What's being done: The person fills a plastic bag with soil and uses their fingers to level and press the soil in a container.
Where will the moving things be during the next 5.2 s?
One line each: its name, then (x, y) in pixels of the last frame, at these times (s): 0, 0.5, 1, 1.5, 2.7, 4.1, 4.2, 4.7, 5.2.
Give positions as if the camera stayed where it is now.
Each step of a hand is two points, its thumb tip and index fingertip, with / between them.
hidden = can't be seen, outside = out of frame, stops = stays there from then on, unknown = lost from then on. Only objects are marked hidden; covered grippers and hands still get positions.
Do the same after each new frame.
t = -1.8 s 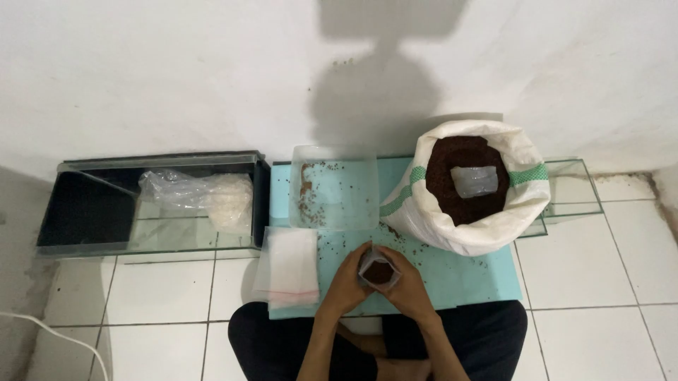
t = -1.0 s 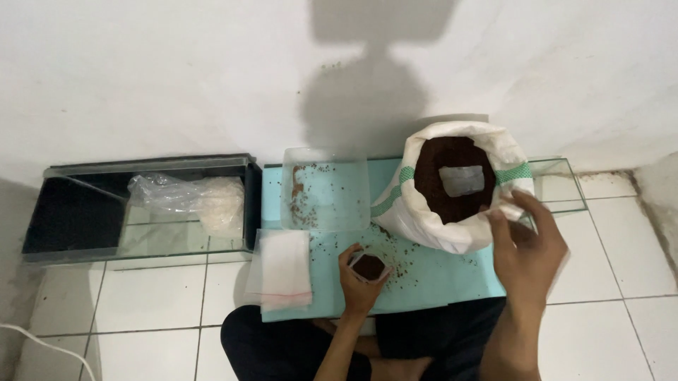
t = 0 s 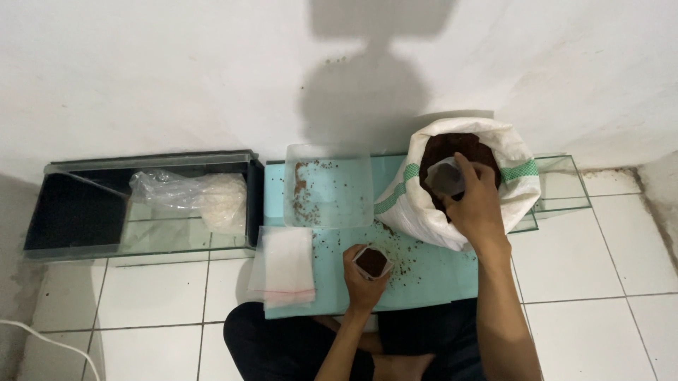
clear plastic scoop cup: (447, 178) (470, 159) (440, 176) (436, 179) (411, 255) (408, 249) stops
right hand: (446, 198)/(458, 154) (468, 171)/(473, 143) (435, 183)/(441, 159) (442, 178)/(446, 160) (423, 252)/(420, 225) (404, 266)/(432, 233) (403, 266)/(431, 233) (399, 268)/(428, 235) (398, 268)/(447, 233)

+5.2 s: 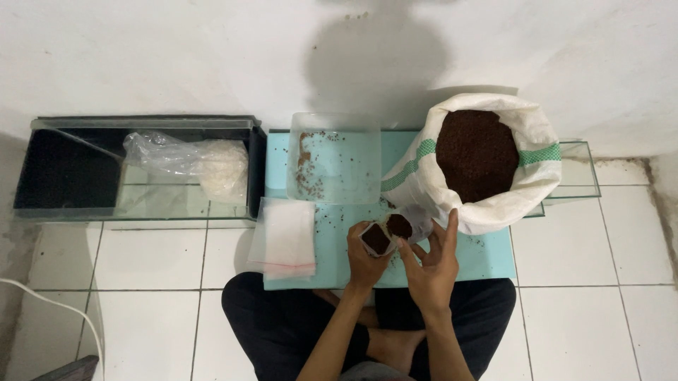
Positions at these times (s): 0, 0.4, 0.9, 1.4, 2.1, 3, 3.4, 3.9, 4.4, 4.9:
right hand: (402, 244)/(456, 211) (402, 239)/(425, 213) (406, 243)/(446, 210) (403, 244)/(464, 214) (404, 242)/(437, 211) (403, 241)/(422, 215) (402, 242)/(429, 212) (403, 244)/(453, 213) (401, 244)/(419, 219) (401, 245)/(427, 217)

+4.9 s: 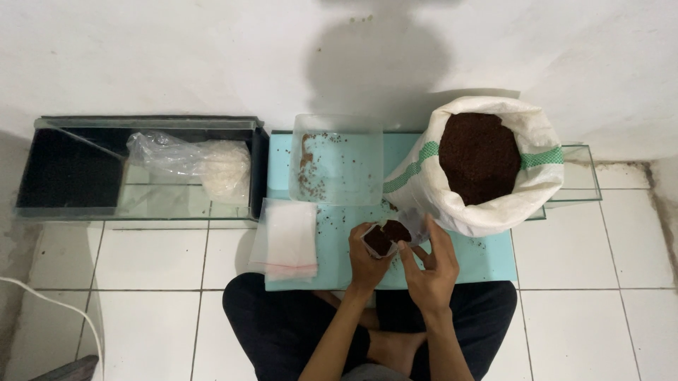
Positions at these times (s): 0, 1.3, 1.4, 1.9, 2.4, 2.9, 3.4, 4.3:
right hand: (402, 246)/(428, 218) (401, 246)/(426, 218) (401, 248)/(437, 216) (404, 249)/(452, 217) (402, 245)/(420, 224) (403, 247)/(424, 222) (406, 249)/(460, 218) (404, 248)/(444, 219)

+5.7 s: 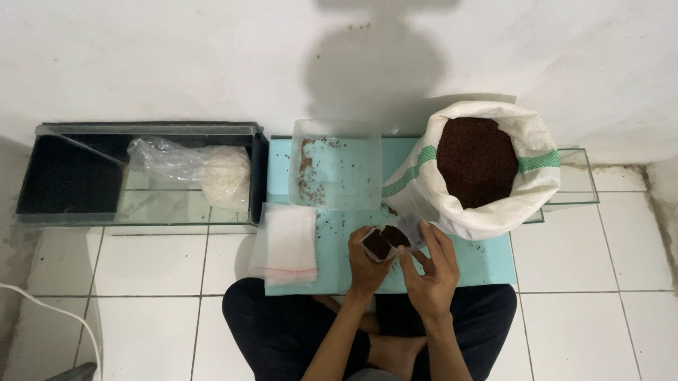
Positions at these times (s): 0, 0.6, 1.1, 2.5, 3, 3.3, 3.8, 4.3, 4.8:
right hand: (401, 249)/(421, 225) (405, 252)/(466, 227) (403, 248)/(419, 225) (400, 247)/(415, 227) (402, 248)/(425, 224) (401, 250)/(431, 224) (401, 248)/(411, 229) (403, 252)/(429, 223) (404, 254)/(428, 226)

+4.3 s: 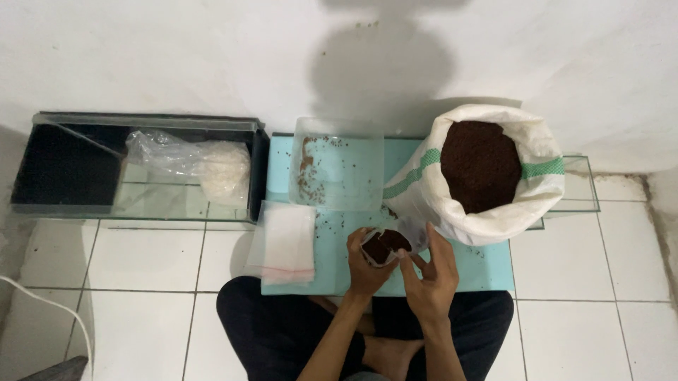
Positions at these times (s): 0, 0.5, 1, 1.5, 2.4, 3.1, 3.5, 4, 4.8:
right hand: (402, 255)/(428, 227) (402, 257)/(427, 230) (407, 251)/(423, 229) (411, 253)/(436, 224) (403, 252)/(418, 231) (410, 251)/(434, 223) (409, 254)/(448, 224) (412, 246)/(427, 226) (415, 248)/(445, 224)

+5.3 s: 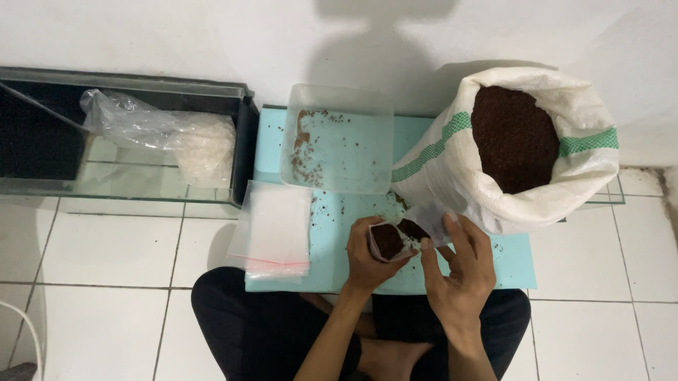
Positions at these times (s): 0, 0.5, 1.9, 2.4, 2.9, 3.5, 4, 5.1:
right hand: (428, 241)/(448, 218) (430, 241)/(457, 214) (428, 242)/(452, 217) (426, 247)/(465, 219) (424, 248)/(474, 221) (425, 251)/(508, 239) (428, 242)/(451, 221) (424, 250)/(475, 230)

